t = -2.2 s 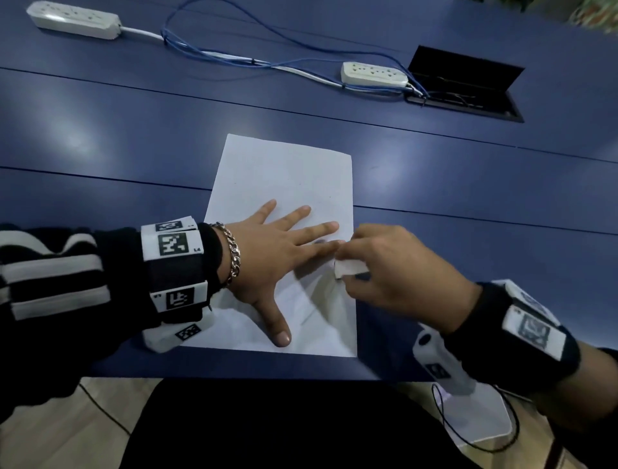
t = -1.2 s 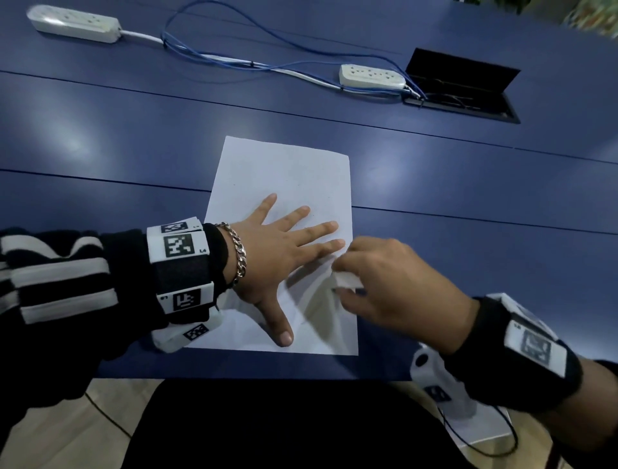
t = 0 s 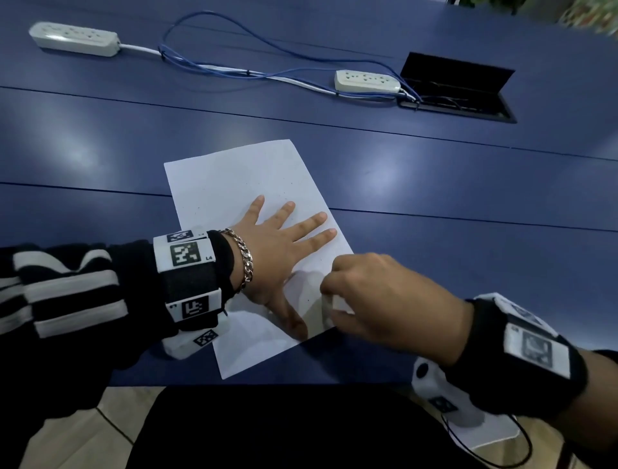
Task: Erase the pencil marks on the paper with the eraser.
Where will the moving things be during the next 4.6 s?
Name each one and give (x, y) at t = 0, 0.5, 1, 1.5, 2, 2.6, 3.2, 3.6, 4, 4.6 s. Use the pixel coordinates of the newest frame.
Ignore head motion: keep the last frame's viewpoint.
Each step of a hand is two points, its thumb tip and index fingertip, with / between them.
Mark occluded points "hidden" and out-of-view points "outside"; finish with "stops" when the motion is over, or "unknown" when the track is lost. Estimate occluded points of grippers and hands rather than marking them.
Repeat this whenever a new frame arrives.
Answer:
white eraser: (338, 306) (343, 252) (329, 301) (348, 245) (323, 295) (404, 245) (353, 271) (321, 281) (333, 263) (335, 273)
left hand: (304, 335)/(331, 225) (303, 337)/(326, 219) (303, 336)/(325, 220) (286, 332)/(323, 220) (288, 334)/(321, 217) (244, 286)/(284, 208) (282, 326)/(311, 220) (279, 335)/(315, 218) stops
right hand: (332, 315)/(336, 306) (336, 265)/(337, 254) (328, 312)/(329, 305) (339, 250)/(341, 241) (318, 301)/(324, 294) (387, 242)/(386, 240) (338, 278)/(337, 260) (313, 293)/(317, 282) (318, 270)/(324, 263) (321, 283)/(324, 277)

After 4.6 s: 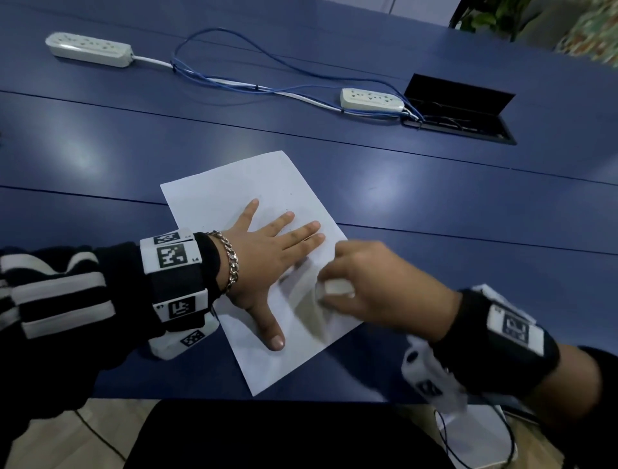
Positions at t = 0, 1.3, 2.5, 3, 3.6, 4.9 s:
white sheet of paper: (268, 255) (279, 241) (279, 241) (282, 238) (287, 244) (295, 243)
white eraser: (337, 288) (350, 262) (343, 258) (421, 233) (360, 310) (303, 324)
left hand: (279, 350)/(317, 232) (288, 343)/(324, 232) (289, 344)/(320, 227) (214, 224)/(230, 178) (282, 326)/(271, 242) (273, 357)/(292, 236)
right hand: (323, 299)/(326, 292) (333, 270)/(340, 260) (332, 269)/(341, 265) (404, 232)/(399, 226) (343, 317)/(354, 309) (294, 340)/(290, 333)

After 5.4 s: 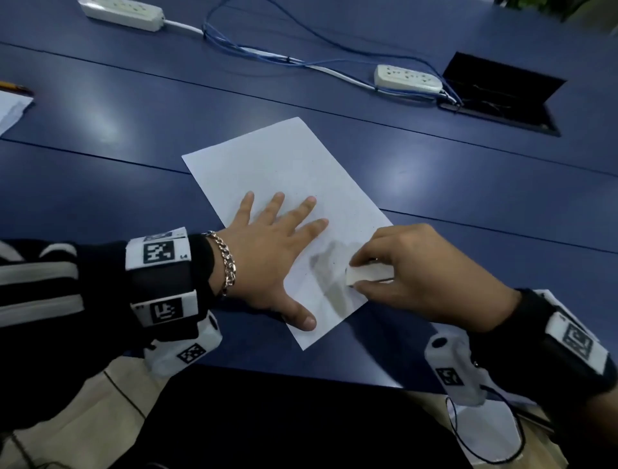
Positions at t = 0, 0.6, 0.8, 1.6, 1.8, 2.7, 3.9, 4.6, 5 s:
white sheet of paper: (299, 220) (298, 219) (299, 220) (307, 240) (319, 244) (316, 244) (316, 242) (319, 243) (303, 228)
white eraser: (370, 275) (357, 255) (334, 298) (402, 292) (412, 302) (339, 299) (345, 303) (387, 319) (405, 256)
left hand: (318, 324)/(319, 215) (315, 331)/(328, 214) (317, 329)/(327, 213) (269, 332)/(319, 207) (255, 316)/(290, 201) (285, 337)/(336, 224) (287, 336)/(333, 219) (270, 259)/(315, 221) (294, 282)/(326, 223)
right hand: (355, 285)/(351, 269) (342, 262)/(345, 251) (324, 309)/(330, 306) (385, 300)/(383, 278) (399, 309)/(391, 289) (333, 311)/(320, 303) (331, 312)/(338, 301) (377, 330)/(369, 311) (393, 265)/(390, 249)

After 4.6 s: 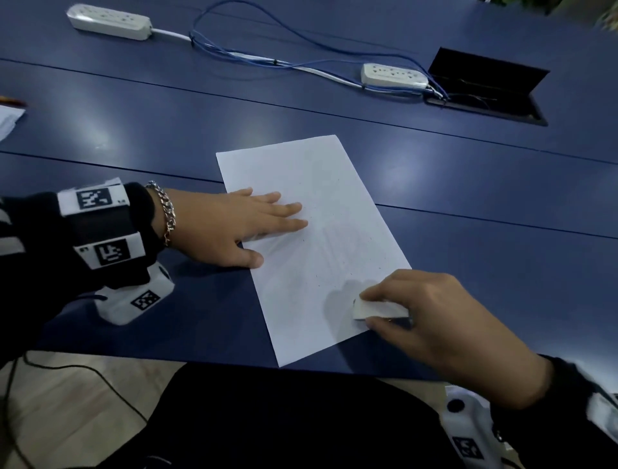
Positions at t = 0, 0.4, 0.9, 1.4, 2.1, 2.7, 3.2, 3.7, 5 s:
white sheet of paper: (311, 239) (295, 225) (294, 222) (295, 222) (296, 224) (296, 226) (288, 253) (288, 253) (285, 261)
white eraser: (380, 309) (395, 247) (346, 281) (354, 276) (359, 257) (386, 279) (389, 324) (357, 258) (393, 266)
left hand: (264, 257)/(306, 218) (287, 278)/(317, 219) (301, 298)/(346, 218) (299, 298)/(348, 213) (308, 307)/(355, 228) (307, 299)/(346, 196) (289, 314)/(325, 222) (311, 318)/(343, 213) (319, 322)/(341, 204)
right hand: (370, 321)/(362, 303) (384, 257)/(381, 242) (337, 295)/(332, 282) (345, 292)/(338, 277) (348, 272)/(339, 262) (374, 288)/(366, 267) (374, 333)/(366, 312) (342, 268)/(346, 255) (377, 277)/(372, 255)

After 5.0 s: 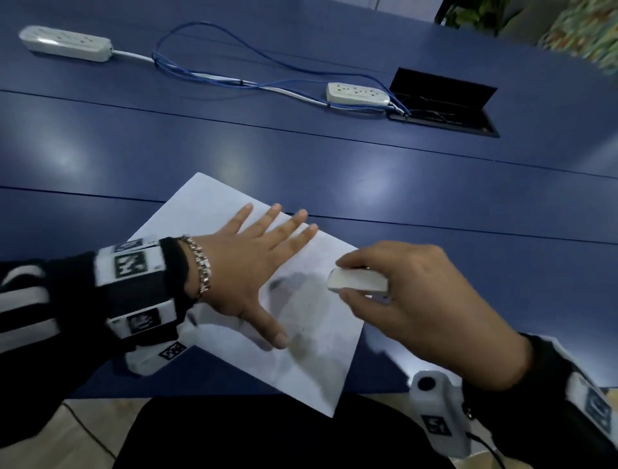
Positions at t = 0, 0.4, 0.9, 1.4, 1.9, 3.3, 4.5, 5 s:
white sheet of paper: (254, 281) (248, 278) (267, 276) (268, 274) (267, 276) (265, 271) (266, 268) (265, 265)
white eraser: (358, 281) (362, 267) (354, 313) (322, 295) (323, 281) (311, 308) (290, 255) (282, 253)
left hand: (290, 342)/(309, 221) (260, 358)/(251, 272) (267, 329)/(280, 231) (294, 351)/(306, 234) (293, 348)/(305, 233) (273, 343)/(283, 224) (264, 335)/(267, 223) (258, 348)/(264, 222)
right hand: (344, 293)/(338, 271) (353, 273)/(349, 257) (341, 329)/(334, 307) (312, 306)/(316, 296) (312, 289)/(318, 278) (309, 322)/(291, 308) (285, 274)/(279, 259) (279, 272)/(268, 261)

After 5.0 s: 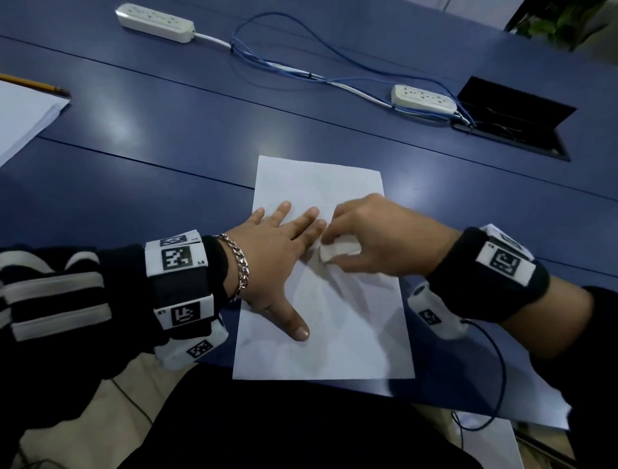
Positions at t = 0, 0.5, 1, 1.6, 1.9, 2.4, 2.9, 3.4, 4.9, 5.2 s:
white sheet of paper: (321, 258) (321, 263) (308, 261) (317, 281) (313, 281) (312, 279) (315, 280) (313, 281) (312, 280) (313, 274)
white eraser: (341, 250) (335, 264) (395, 334) (365, 234) (349, 242) (342, 282) (392, 241) (372, 287) (383, 264) (426, 287)
left hand: (307, 338)/(322, 216) (306, 340)/(323, 216) (315, 312)/(308, 222) (324, 327)/(331, 216) (321, 330)/(329, 213) (321, 331)/(328, 213) (318, 331)/(331, 214) (342, 340)/(352, 223) (342, 342)/(351, 223) (319, 331)/(361, 225)
right hand: (336, 267)/(325, 255) (328, 276)/(322, 266) (381, 341)/(377, 327) (354, 240)/(359, 228) (341, 255)/(341, 244) (335, 296)/(338, 289) (384, 249)/(379, 237) (369, 299)/(369, 293) (380, 280)/(369, 267) (420, 301)/(407, 283)

